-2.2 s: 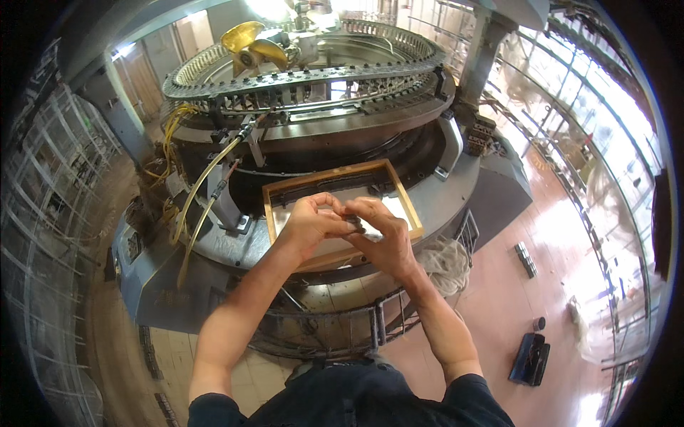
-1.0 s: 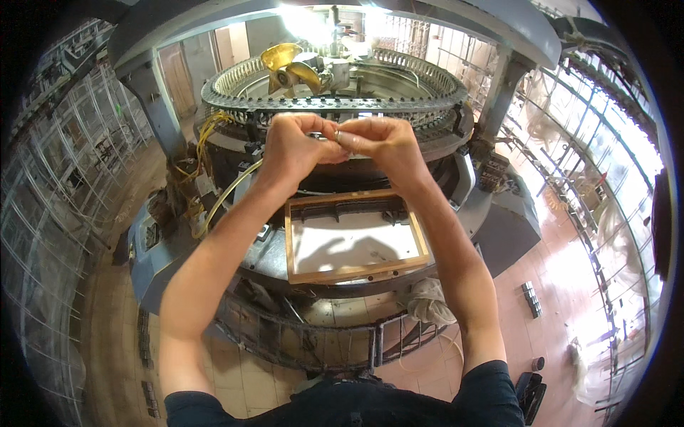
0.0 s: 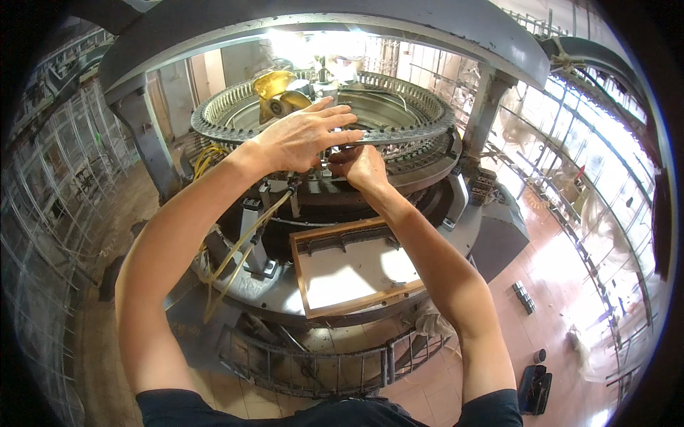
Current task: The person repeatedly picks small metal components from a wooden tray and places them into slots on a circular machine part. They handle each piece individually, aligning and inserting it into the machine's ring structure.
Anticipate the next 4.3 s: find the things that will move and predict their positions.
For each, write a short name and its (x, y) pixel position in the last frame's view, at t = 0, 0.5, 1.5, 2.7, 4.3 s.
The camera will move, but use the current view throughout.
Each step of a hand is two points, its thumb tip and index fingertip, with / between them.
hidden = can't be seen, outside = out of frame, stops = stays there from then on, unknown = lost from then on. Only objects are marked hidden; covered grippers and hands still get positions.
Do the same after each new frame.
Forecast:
left hand: (318, 155)/(361, 133) (324, 163)/(379, 140) (329, 165)/(386, 150) (332, 165)/(390, 147) (336, 166)/(399, 146)
right hand: (327, 166)/(330, 161) (326, 173)/(328, 154) (328, 169)/(333, 145) (330, 173)/(342, 144) (338, 169)/(343, 146)

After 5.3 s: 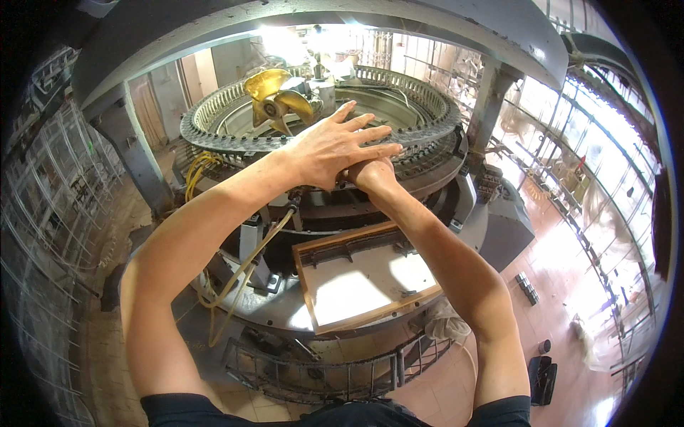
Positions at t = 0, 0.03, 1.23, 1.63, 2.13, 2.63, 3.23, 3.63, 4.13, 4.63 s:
right hand: (337, 172)/(342, 146) (337, 172)/(341, 145) (343, 174)/(348, 146) (342, 171)/(345, 145) (344, 172)/(348, 149) (344, 170)/(344, 149) (339, 172)/(341, 147) (351, 169)/(350, 148) (348, 169)/(351, 138) (352, 172)/(352, 159)

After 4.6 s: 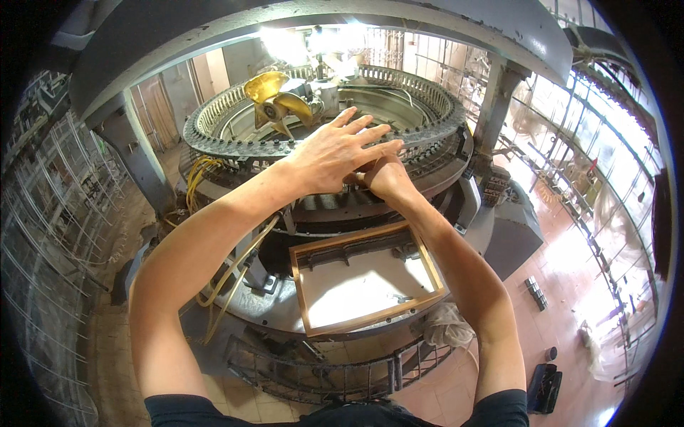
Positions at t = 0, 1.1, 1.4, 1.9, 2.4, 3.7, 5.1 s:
small metal block: hidden (334, 183) (326, 277) (312, 301) stops
left hand: (348, 170)/(400, 143) (332, 194)/(325, 180) (331, 283)/(321, 271) (317, 307)/(307, 300) stops
right hand: (350, 174)/(350, 162) (353, 163)/(355, 163) (335, 176)/(359, 174) (339, 175)/(360, 173) (334, 174)/(361, 175) (354, 178)/(345, 175) (355, 178)/(355, 179)

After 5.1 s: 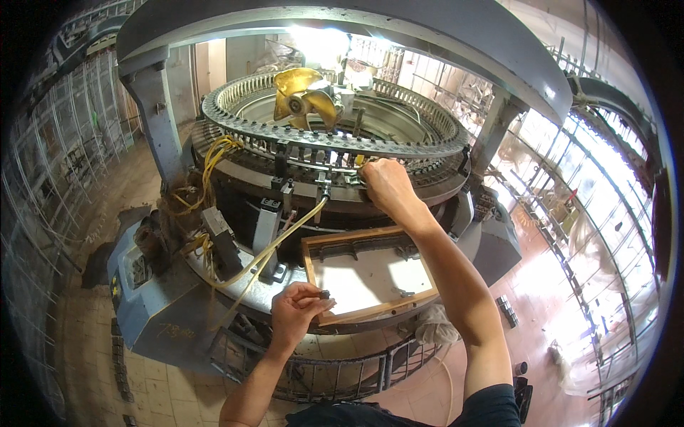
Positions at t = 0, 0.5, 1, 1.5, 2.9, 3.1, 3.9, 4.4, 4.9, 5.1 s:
right hand: (372, 179)/(371, 180) (375, 181)/(368, 179) (376, 183)/(367, 180) (370, 176)/(366, 179) (378, 174)/(372, 182) (376, 174)/(379, 183) (361, 178)/(367, 186) (364, 171)/(366, 181) (367, 175)/(371, 178) (357, 174)/(369, 183)

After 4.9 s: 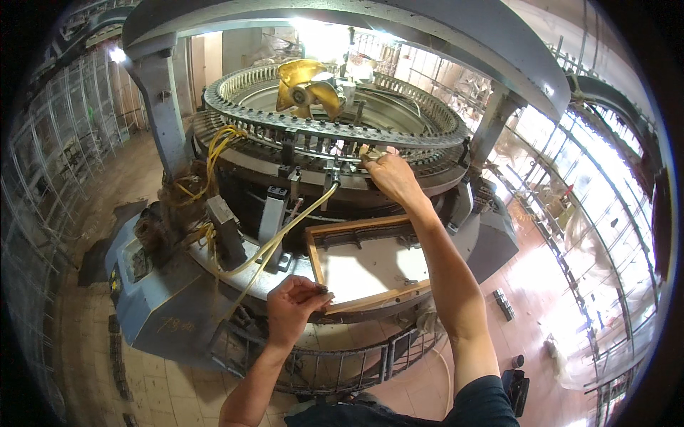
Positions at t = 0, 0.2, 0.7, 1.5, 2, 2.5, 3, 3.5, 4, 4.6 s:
small metal block: (323, 289) (327, 287) (367, 260) (375, 155) hidden hidden hidden hidden hidden hidden
left hand: (327, 295)/(318, 290) (331, 292)/(323, 288) (367, 270)/(360, 262) (372, 155)/(381, 136) (362, 154)/(414, 136) (363, 160)/(416, 137) (364, 159)/(414, 137) (367, 161)/(421, 141) (371, 164)/(427, 145) (370, 161)/(427, 143)
right hand: (370, 166)/(374, 169) (360, 164)/(371, 173) (374, 258)/(367, 249) (376, 156)/(373, 153) (367, 165)/(370, 163) (363, 163)/(362, 156) (360, 167)/(364, 158) (358, 167)/(366, 155) (364, 165)/(369, 149) (362, 164)/(370, 150)

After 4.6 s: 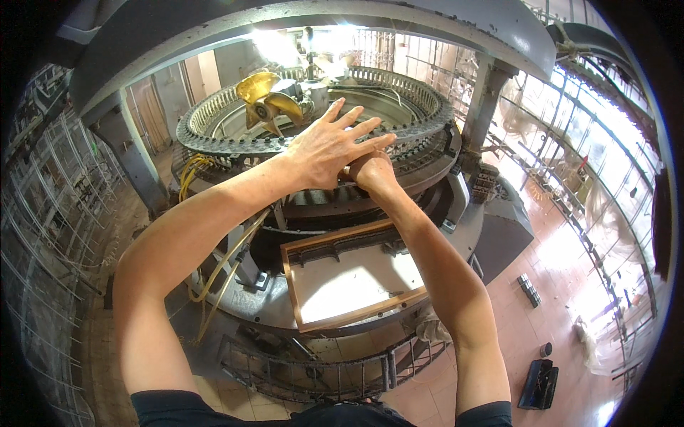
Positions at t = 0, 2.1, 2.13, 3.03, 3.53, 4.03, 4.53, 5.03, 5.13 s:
wooden tray with white bottom: (352, 274) (352, 274) (352, 274) (356, 274) (356, 274) (352, 294) stops
left hand: (335, 167)/(394, 137) (313, 160)/(335, 102) (309, 169)/(327, 110) (344, 329)/(343, 309) (339, 324)/(339, 311) (324, 343)/(323, 332) (321, 344)/(322, 332) (328, 344)/(329, 331) (329, 344)/(330, 332)
right hand: (335, 170)/(343, 153) (349, 183)/(343, 179) (349, 182)/(347, 183) (350, 179)/(361, 188) (351, 178)/(363, 191) (345, 176)/(356, 184) (381, 278)/(379, 275) (391, 278)/(391, 276) (388, 279)/(388, 277)

